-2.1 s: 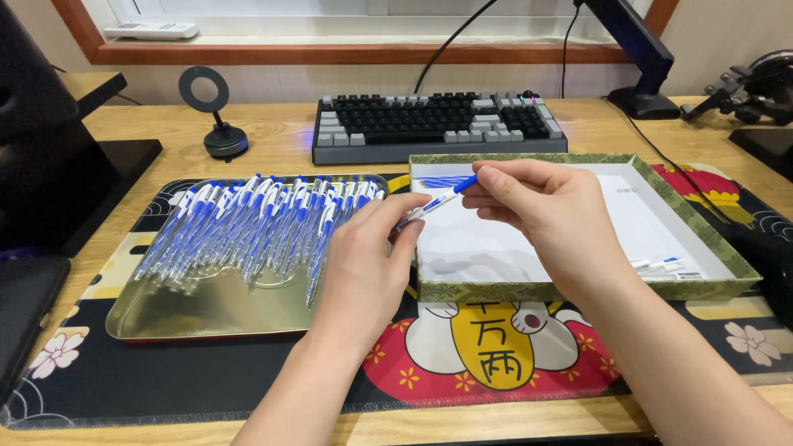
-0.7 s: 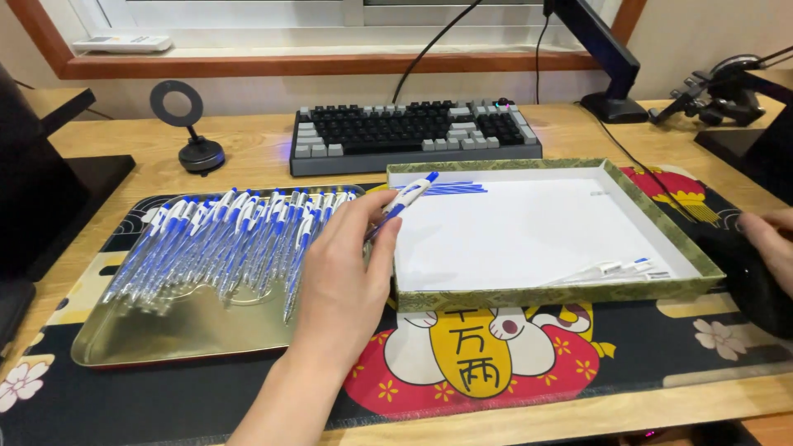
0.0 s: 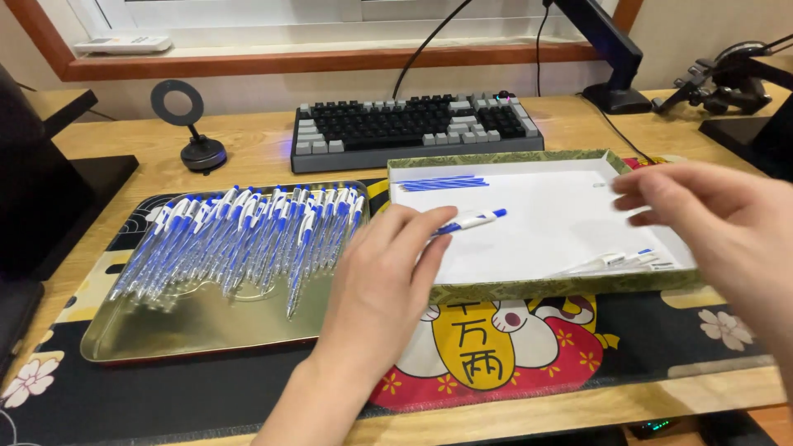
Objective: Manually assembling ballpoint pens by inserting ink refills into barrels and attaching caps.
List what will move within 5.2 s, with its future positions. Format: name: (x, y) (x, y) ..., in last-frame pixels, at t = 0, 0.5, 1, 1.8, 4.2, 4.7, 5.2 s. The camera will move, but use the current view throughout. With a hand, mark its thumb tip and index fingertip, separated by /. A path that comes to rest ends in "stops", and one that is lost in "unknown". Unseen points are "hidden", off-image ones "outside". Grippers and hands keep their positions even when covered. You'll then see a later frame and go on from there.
blue and white ballpoint pen: (456, 225) (446, 244) (436, 229) (431, 243) hidden hidden hidden
clear pen barrel with white clip: (592, 264) (592, 264) (592, 264) (592, 264) (592, 264) (592, 264) (572, 268)
left hand: (441, 242)/(448, 214) (442, 261)/(439, 231) (428, 242)/(423, 230) (430, 254)/(426, 241) unknown
right hand: (642, 182)/(617, 187) (512, 243)/(492, 227) (506, 264)/(503, 202) (493, 283)/(495, 220) unknown

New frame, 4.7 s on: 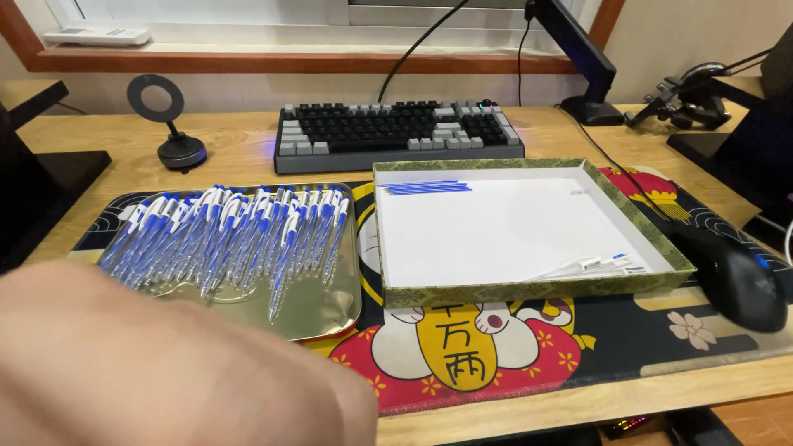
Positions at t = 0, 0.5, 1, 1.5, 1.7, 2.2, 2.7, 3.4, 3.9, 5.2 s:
clear pen barrel with white clip: (572, 266) (558, 275) (562, 272) (500, 189) (455, 200) (363, 180) (364, 192) (370, 198) stops
right hand: (701, 164)/(646, 211) (580, 276)/(580, 281) (572, 271)/(567, 271) (544, 216)/(550, 208) (487, 207)/(484, 201) (426, 223)/(419, 198) (400, 213)/(386, 197) (373, 253)/(375, 232) (396, 304)/(396, 290) (581, 155)/(567, 153)

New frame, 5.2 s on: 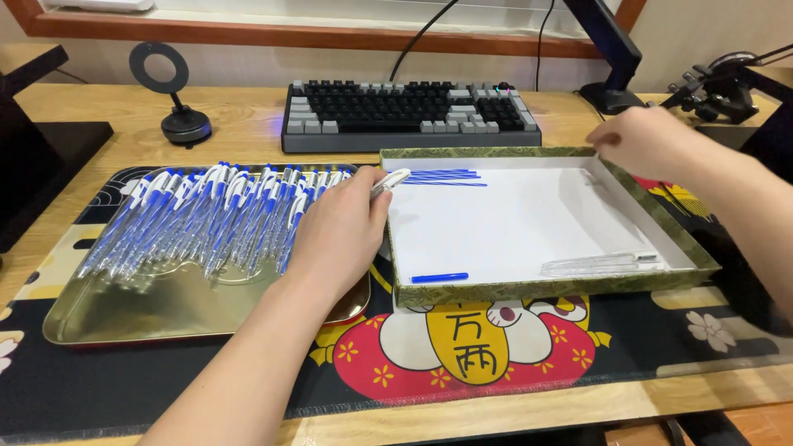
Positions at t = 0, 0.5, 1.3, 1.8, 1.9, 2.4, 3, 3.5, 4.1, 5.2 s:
clear pen barrel with white clip: (385, 183) (392, 187) (400, 190) (396, 185) (396, 186) (399, 185) (401, 183) (400, 179) (394, 177) (406, 205)
small metal spring: (591, 183) (541, 177) (439, 166) (431, 170) (432, 170) (434, 168) (438, 166) hidden hidden hidden
thin blue ink refill: hidden hidden hidden hidden hidden hidden hidden hidden (432, 177) (475, 178)
left hand: (386, 195)/(383, 185) (405, 192)/(389, 187) (428, 187)/(397, 208) (422, 181)/(396, 210) (423, 182)/(396, 211) (425, 183)/(400, 208) (427, 183)/(402, 203) (425, 181)/(402, 202) (417, 178)/(394, 201) (414, 207)/(417, 203)
right hand: (603, 143)/(587, 141) (587, 188)/(602, 193) (448, 158)/(445, 164) (439, 171)/(436, 174) (439, 172)/(436, 175) (442, 161)/(440, 165) (449, 157)/(446, 163) (446, 150)/(436, 166) (443, 186)/(450, 196) (466, 189)/(463, 184)

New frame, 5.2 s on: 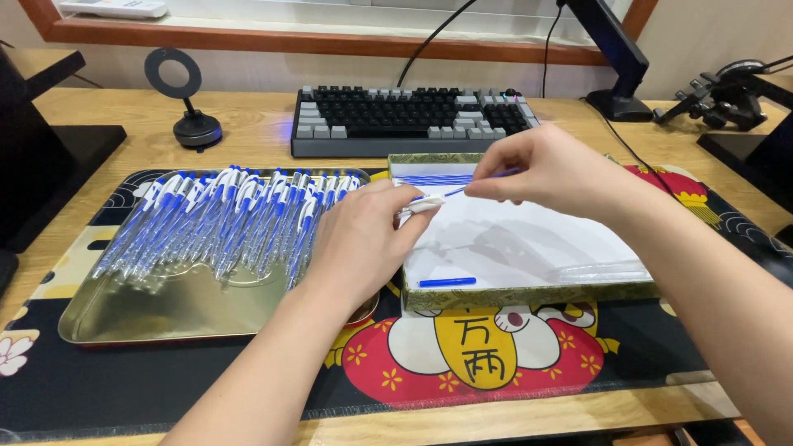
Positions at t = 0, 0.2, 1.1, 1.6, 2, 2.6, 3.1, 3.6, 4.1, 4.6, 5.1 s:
clear pen barrel with white clip: (415, 207) (415, 201) (408, 190) (408, 190) (410, 191) (411, 195) (408, 197) (409, 201) (409, 203) (411, 208) (419, 202)
thin blue ink refill: (483, 181) (475, 154) (462, 153) hidden hidden hidden hidden hidden hidden hidden hidden
blue pen plunger: (447, 281) (447, 281) (447, 281) (447, 281) (447, 281) (447, 281) (447, 281) (426, 284) (471, 280) (479, 188) (472, 181)
left hand: (423, 209)/(426, 205) (427, 201)/(432, 199) (430, 188)/(430, 179) (427, 188)/(413, 204) (429, 192)/(415, 195) (430, 195)/(419, 197) (423, 195)/(414, 197) (427, 195)/(419, 200) (429, 194)/(421, 201) (433, 197)/(442, 184) (442, 197)/(446, 189)
right hand: (474, 192)/(472, 187) (472, 159)/(469, 159) (451, 157)/(435, 170) (584, 265)/(571, 264) (628, 264)/(625, 272) (518, 199)/(510, 199) (448, 193)/(441, 178) (438, 285)/(437, 284) (450, 275)/(454, 273) (464, 197)/(454, 200) (457, 190)/(450, 181)

